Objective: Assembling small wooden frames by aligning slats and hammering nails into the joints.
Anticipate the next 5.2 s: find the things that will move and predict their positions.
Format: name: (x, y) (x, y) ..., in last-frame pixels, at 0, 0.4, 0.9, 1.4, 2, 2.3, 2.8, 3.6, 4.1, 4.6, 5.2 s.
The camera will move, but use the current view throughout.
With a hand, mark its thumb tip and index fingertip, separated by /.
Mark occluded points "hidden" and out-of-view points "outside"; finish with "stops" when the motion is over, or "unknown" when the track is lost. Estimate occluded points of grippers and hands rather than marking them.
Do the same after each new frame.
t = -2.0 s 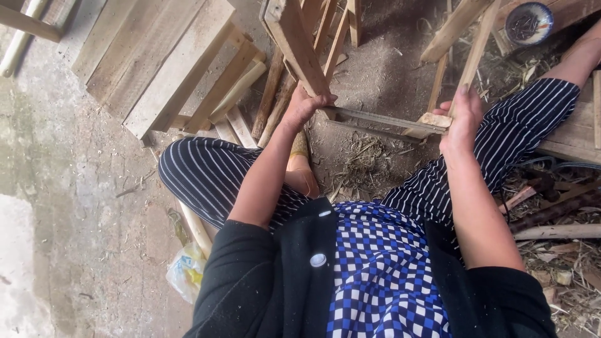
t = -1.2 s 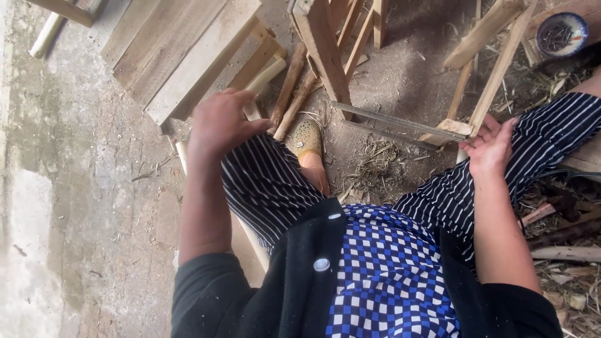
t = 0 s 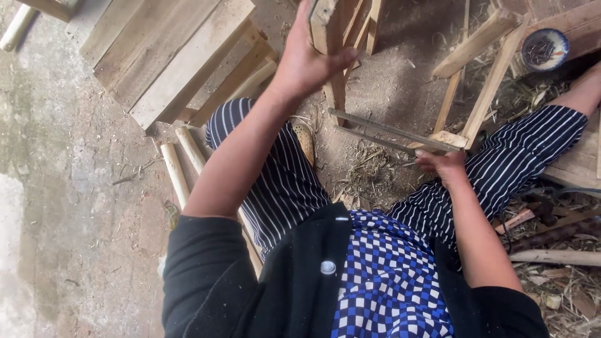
left hand: (361, 53)/outside (353, 56)/outside (345, 52)/(345, 2) (352, 61)/(339, 4) (334, 49)/(333, 52) (341, 50)/(344, 53) (353, 65)/(360, 67) (331, 70)/(338, 72) (334, 68)/(341, 69) (324, 74)/(332, 76) (339, 80)/(341, 89)
right hand: (420, 152)/(431, 140) (417, 148)/(427, 144) (418, 150)/(435, 142) (420, 153)/(446, 142) (423, 150)/(437, 141) (415, 150)/(436, 143) (416, 152)/(432, 144) (413, 156)/(426, 150) (417, 159)/(427, 154) (423, 156)/(434, 154) (423, 148)/(443, 138)

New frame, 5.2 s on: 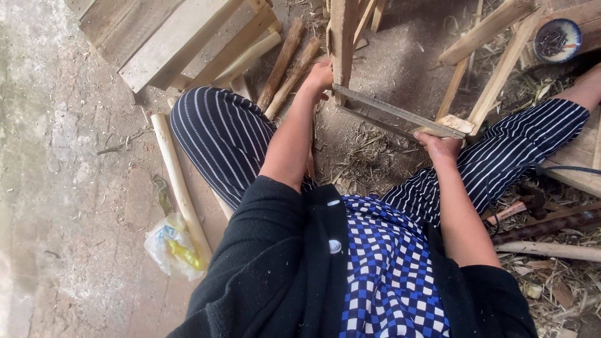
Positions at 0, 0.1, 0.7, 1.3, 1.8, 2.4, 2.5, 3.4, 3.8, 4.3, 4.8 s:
small wooden frame: (402, 80) (403, 80) (404, 83) (404, 83) (405, 88) (401, 90) (401, 91) (403, 86) (402, 88) (402, 92) (403, 94)
left hand: (339, 58)/(341, 69) (340, 57)/(340, 68) (344, 72)/(342, 66) (352, 75)/(356, 60) (349, 88)/(355, 67) (348, 86)/(355, 66) (348, 85)/(355, 66) (348, 86)/(353, 69) (347, 87)/(349, 74) (338, 127)/(331, 109) (335, 121)/(331, 104)
right hand: (419, 135)/(440, 127) (420, 136)/(436, 129) (420, 138)/(432, 133) (422, 139)/(439, 138) (441, 127)/(445, 135) (429, 128)/(427, 140) (431, 128)/(427, 139) (439, 118)/(434, 131) (443, 113)/(438, 128) (445, 113)/(435, 126) (443, 121)/(432, 130)

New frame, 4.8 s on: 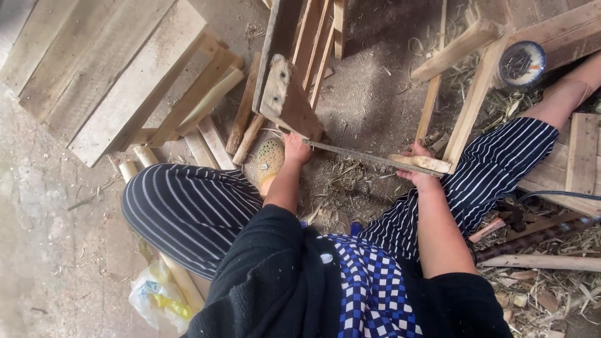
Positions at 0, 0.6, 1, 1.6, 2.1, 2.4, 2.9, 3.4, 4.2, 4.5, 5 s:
small wooden frame: (377, 113) (379, 109) (379, 109) (372, 103) (374, 100) (379, 104) (407, 100) (415, 95) (383, 118) (386, 116) (364, 129)
left hand: (315, 146)/(309, 130) (317, 148)/(312, 131) (320, 149)/(312, 130) (295, 103)/(297, 103) (320, 116)/(313, 91) (328, 110)/(328, 108) (324, 80)/(333, 73) (335, 70)/(356, 77) (305, 129)/(320, 143) (303, 144)/(321, 164) (299, 156)/(311, 164)
right hand: (419, 135)/(411, 143) (417, 135)/(412, 147) (417, 133)/(412, 146) (416, 125)/(414, 136) (419, 127)/(419, 138) (421, 127)/(417, 142) (443, 142)/(431, 142) (463, 151)/(460, 147) (431, 179)/(433, 169) (430, 166)/(453, 138) (542, 172)/(587, 160)

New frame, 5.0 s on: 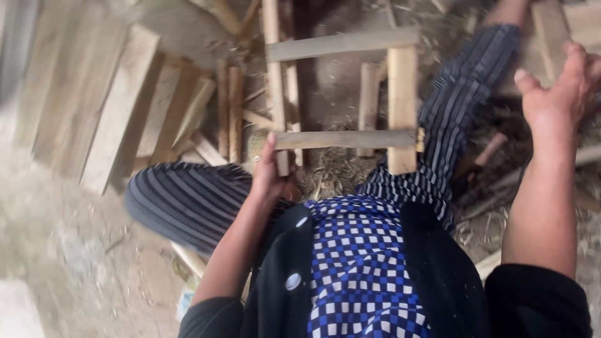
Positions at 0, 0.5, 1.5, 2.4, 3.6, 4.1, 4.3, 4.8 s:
small wooden frame: (340, 94) (342, 99) (347, 108) (358, 91) (358, 91) (358, 91) (353, 86) (349, 88)
short thin wooden slat: (258, 119) (258, 119) (258, 119) (258, 119) (248, 101) (244, 112) (255, 123) (269, 132)
left hand: (269, 136)/(287, 141) (268, 138)/(290, 149) (269, 145)/(287, 151) (248, 115)/(252, 119) (243, 84)/(235, 77) (245, 96)/(240, 81) (260, 114)/(258, 101) (279, 135)/(280, 123)
right hand: (524, 76)/(566, 45) (525, 120)/(553, 107) (477, 174)/(495, 173) (478, 93)/(479, 94) (434, 107)/(437, 96) (419, 91)/(430, 61) (393, 105)/(403, 65) (386, 102)/(391, 80)

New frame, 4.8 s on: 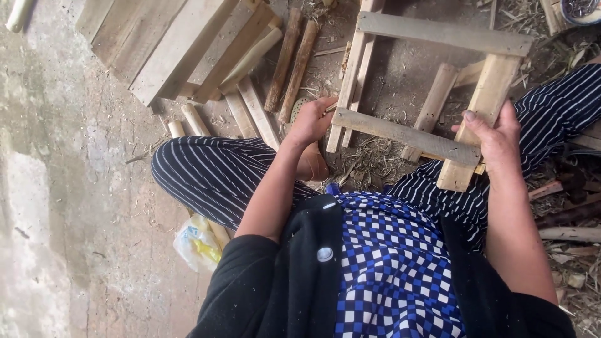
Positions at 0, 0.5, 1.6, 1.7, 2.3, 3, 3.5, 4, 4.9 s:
small wooden frame: (423, 86) (423, 87) (430, 86) (429, 86) (436, 82) (434, 84) (428, 88) (421, 87) (425, 100)
left hand: (337, 115)/(341, 102) (338, 119)/(346, 107) (338, 115)/(346, 110) (339, 115)/(348, 110) (345, 120)/(351, 129) (346, 119)/(352, 119) (331, 106)/(340, 91) (350, 123)/(354, 111) (352, 136)/(340, 97)
right hand: (467, 114)/(480, 92) (471, 115)/(482, 94) (344, 150)/(330, 96) (340, 153)/(326, 98) (337, 146)/(331, 108) (336, 146)/(328, 109) (346, 150)/(338, 99) outside unknown

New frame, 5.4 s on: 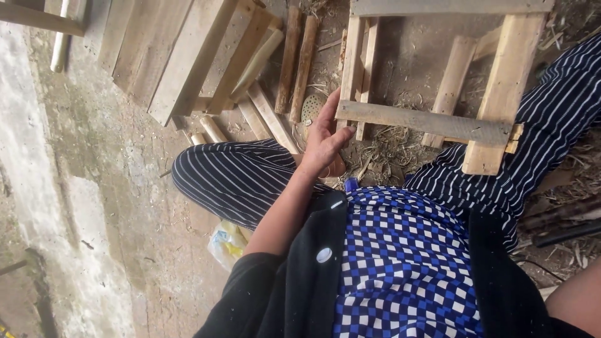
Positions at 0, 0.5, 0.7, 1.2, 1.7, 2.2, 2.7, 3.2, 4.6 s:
small wooden frame: (434, 66) (426, 62) (424, 56) (428, 54) (426, 55) (425, 52) (431, 54) (433, 57) (424, 52)
claw hammer with wooden handle: hidden (590, 36) (492, 55) (408, 91) (397, 94) (394, 95) (404, 94) (407, 95) (410, 112)
left hand: (353, 130)/(340, 88) (353, 122)/(338, 83) (351, 120)/(337, 84) (355, 125)/(338, 84) (351, 129)/(337, 85) (349, 131)/(336, 85) (352, 129)/(338, 82) (365, 122)/(341, 71) (356, 120)/(339, 69)

